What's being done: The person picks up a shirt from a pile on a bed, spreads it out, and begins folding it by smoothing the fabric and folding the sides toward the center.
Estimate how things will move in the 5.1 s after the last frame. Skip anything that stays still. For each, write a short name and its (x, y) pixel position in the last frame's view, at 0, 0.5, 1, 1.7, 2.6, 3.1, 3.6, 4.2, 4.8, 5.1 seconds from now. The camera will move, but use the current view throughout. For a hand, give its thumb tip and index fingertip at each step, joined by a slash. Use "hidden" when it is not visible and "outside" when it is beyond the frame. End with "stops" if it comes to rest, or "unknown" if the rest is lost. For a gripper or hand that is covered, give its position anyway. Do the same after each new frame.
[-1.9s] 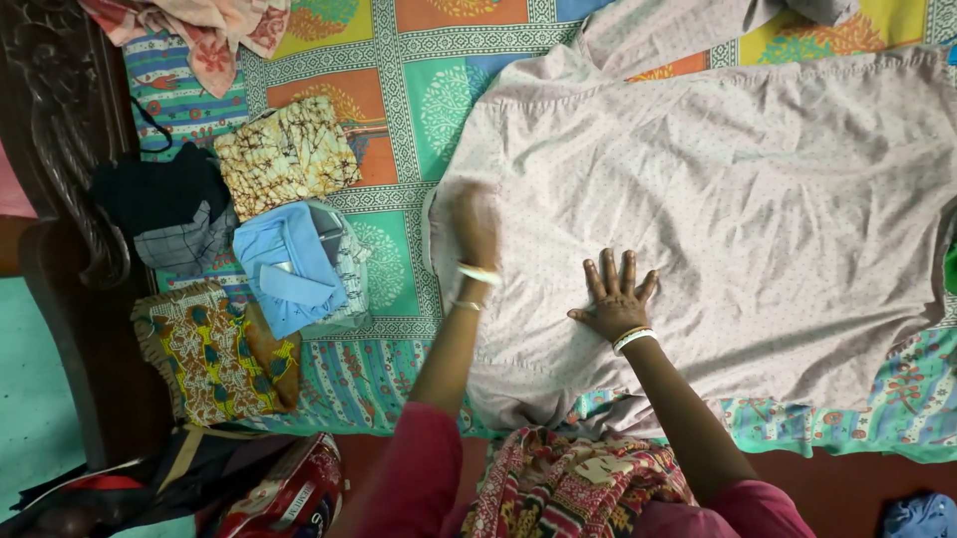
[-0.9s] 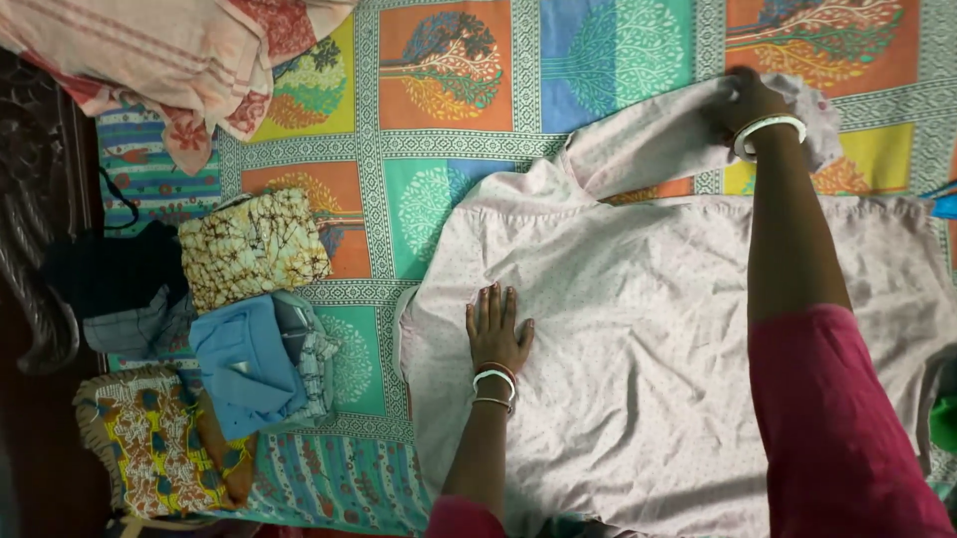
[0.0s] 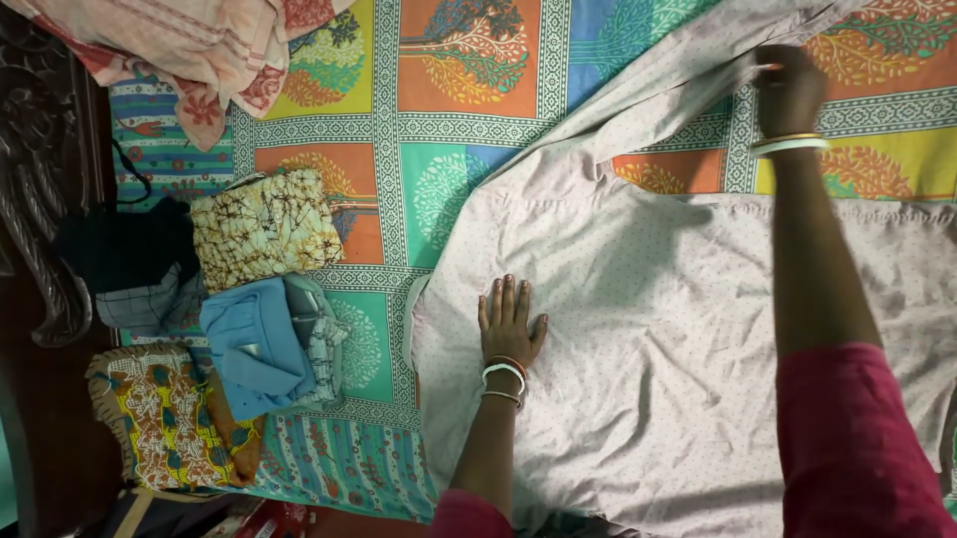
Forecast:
pale pink dotted shirt: (680, 359) (664, 356) (657, 349) (647, 345) (647, 348) (688, 362) (669, 378) (649, 374) (708, 419) (697, 390)
left hand: (542, 316)/(523, 281) (546, 318)/(528, 281) (547, 320)/(528, 283) (548, 322)/(529, 285) (531, 342)/(508, 304) (557, 474)/(562, 433) (467, 475)/(433, 459) (435, 486)/(437, 479) (491, 465)/(470, 447) (525, 454)/(513, 418)
right hand: (769, 73)/(760, 58) (610, 61)/(610, 63) (549, 91)/(534, 47) (496, 129)/(485, 120) (706, 407)/(738, 375) (751, 489)/(799, 467) (670, 517)/(705, 515) outside/(675, 523) outside (814, 527)/(834, 528)

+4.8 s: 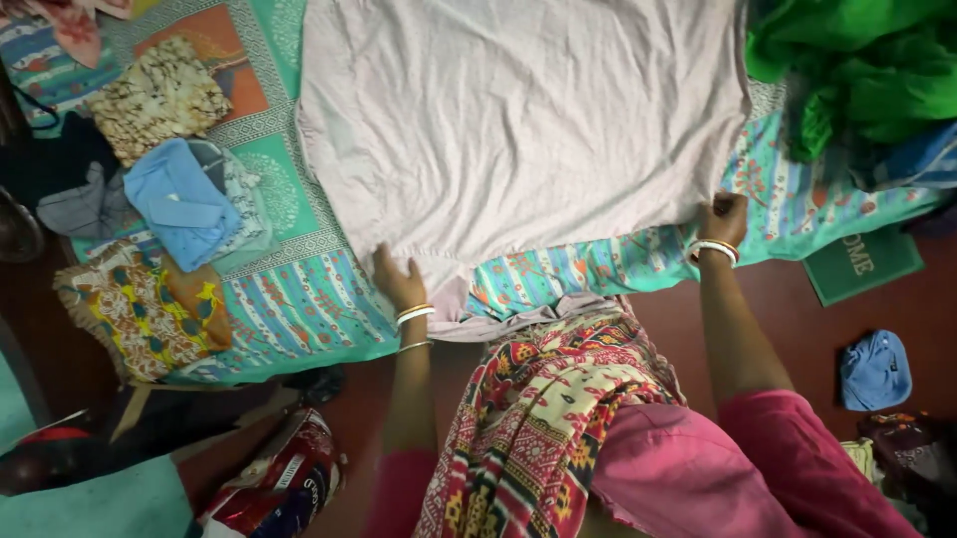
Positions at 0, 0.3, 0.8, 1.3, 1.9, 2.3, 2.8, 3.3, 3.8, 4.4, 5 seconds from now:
pale pink dotted shirt: (523, 105) (510, 87) (511, 84) (511, 98) (511, 98) (511, 98) (511, 98) (517, 76) (516, 88) (514, 103) (514, 103)
left hand: (412, 262)/(382, 245) (438, 246)/(413, 214) (449, 261)/(443, 228) (483, 231)/(483, 204) (498, 214)/(484, 178) (492, 118)/(464, 86) (484, 112)/(461, 81) stops
right hand: (704, 199)/(721, 191) (685, 202)/(701, 197) (692, 190)/(709, 184) (610, 187)/(606, 162) (617, 152)/(646, 113) (581, 129)/(591, 89) (643, 19)/(644, 1) outside outside outside outside

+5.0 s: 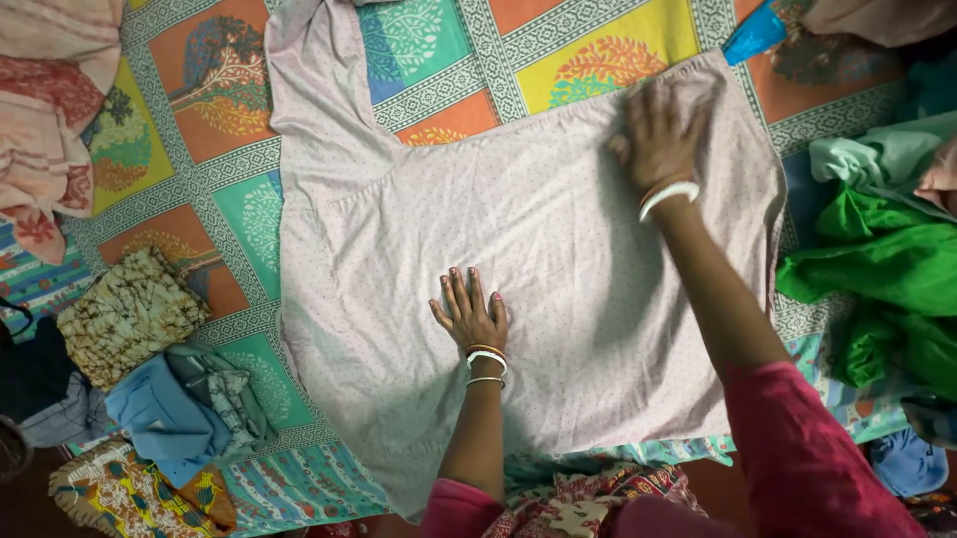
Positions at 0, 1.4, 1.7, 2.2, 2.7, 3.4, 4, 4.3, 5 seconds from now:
pale pink dotted shirt: (523, 291) (523, 291) (523, 291) (527, 279) (516, 275) (523, 270) (529, 272) stops
bright green garment: (875, 284) outside outside (956, 295) stops
right hand: (608, 145)/(629, 96) (822, 271)/(819, 239) (880, 234)/(883, 210) (773, 299)/(788, 281) (703, 320)/(698, 306) (781, 284)/(797, 273) (775, 264)/(797, 259) (794, 255)/(806, 255) (739, 276)/(767, 239)

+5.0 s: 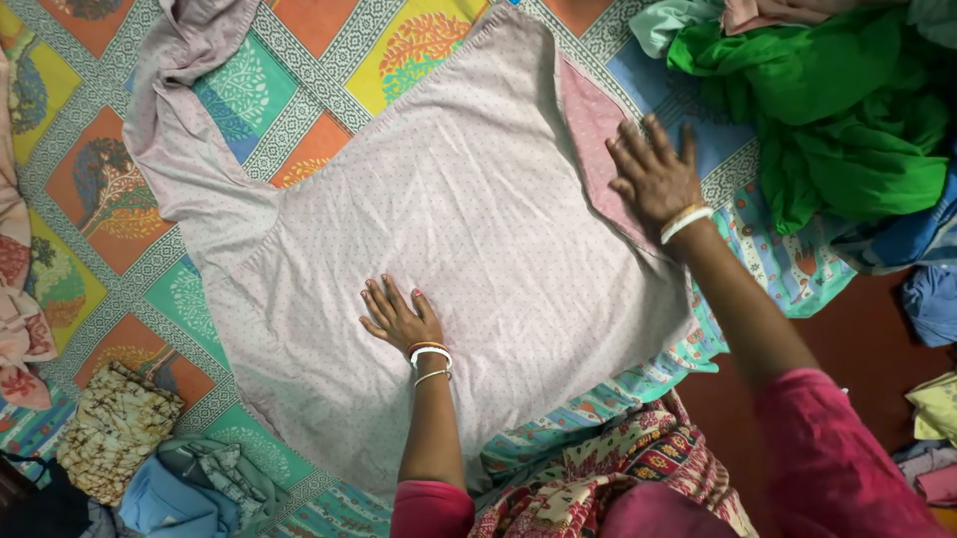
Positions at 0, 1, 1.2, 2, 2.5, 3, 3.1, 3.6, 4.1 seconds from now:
left hand: (414, 290)/(383, 275) (421, 281)/(390, 269) (421, 282)/(390, 269) (431, 253)/(397, 234) (485, 70)/(469, 29) (472, 35)/(459, 31) (477, 42)/(459, 30) (471, 26)/(461, 21) outside
right hand: (616, 176)/(615, 133) (673, 243)/(680, 238) (682, 244)/(688, 237) (593, 165)/(601, 122) (572, 142)/(585, 98) (566, 141)/(576, 99) (566, 140)/(576, 97) (562, 141)/(571, 98) (559, 145)/(567, 103)

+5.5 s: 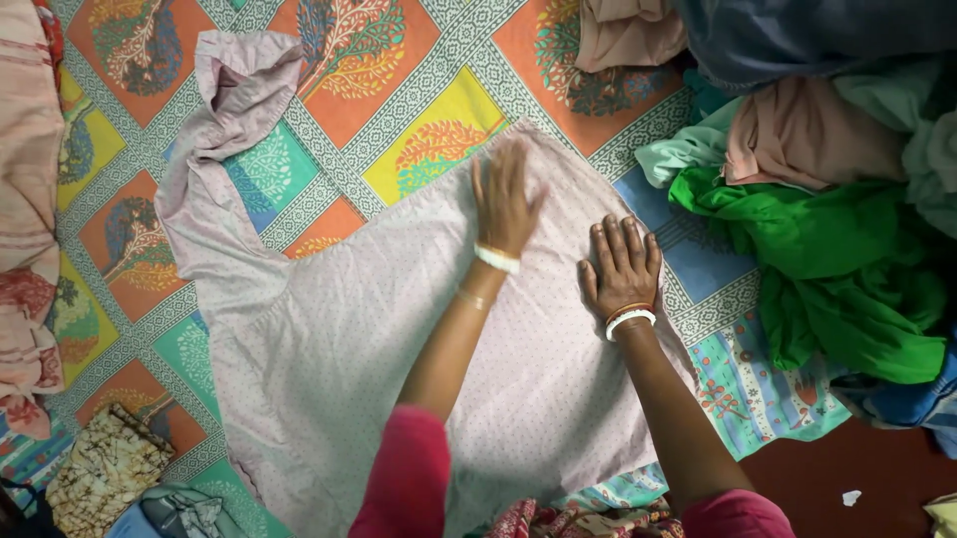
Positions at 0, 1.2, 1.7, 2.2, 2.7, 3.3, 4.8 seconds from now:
pale pink dotted shirt: (449, 344) (449, 344) (449, 344) (437, 368) (428, 374) (427, 378) (447, 379)
left hand: (548, 188)/(522, 144) (580, 243)/(579, 199) (517, 402)/(496, 368) (525, 461)/(504, 423) (533, 497)/(516, 460) (312, 503)/(288, 507) (343, 402)/(311, 385)
right hand: (585, 261)/(598, 223) (587, 263)/(602, 225) (643, 362)/(651, 320) (644, 428)/(665, 416) (573, 423)/(569, 398) (548, 369)/(564, 329) (408, 390)/(393, 353)

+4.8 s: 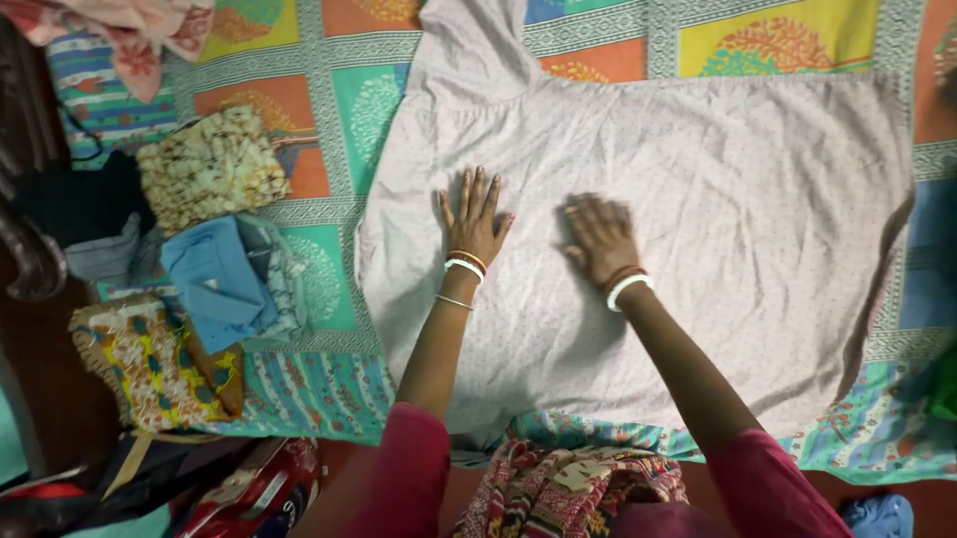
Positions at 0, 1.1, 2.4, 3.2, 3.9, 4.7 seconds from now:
right hand: (574, 241)/(584, 198) (621, 120)/(613, 99) (729, 89)/(731, 95) (830, 89)/(848, 83) (728, 150)/(730, 129) (736, 214)/(762, 173)

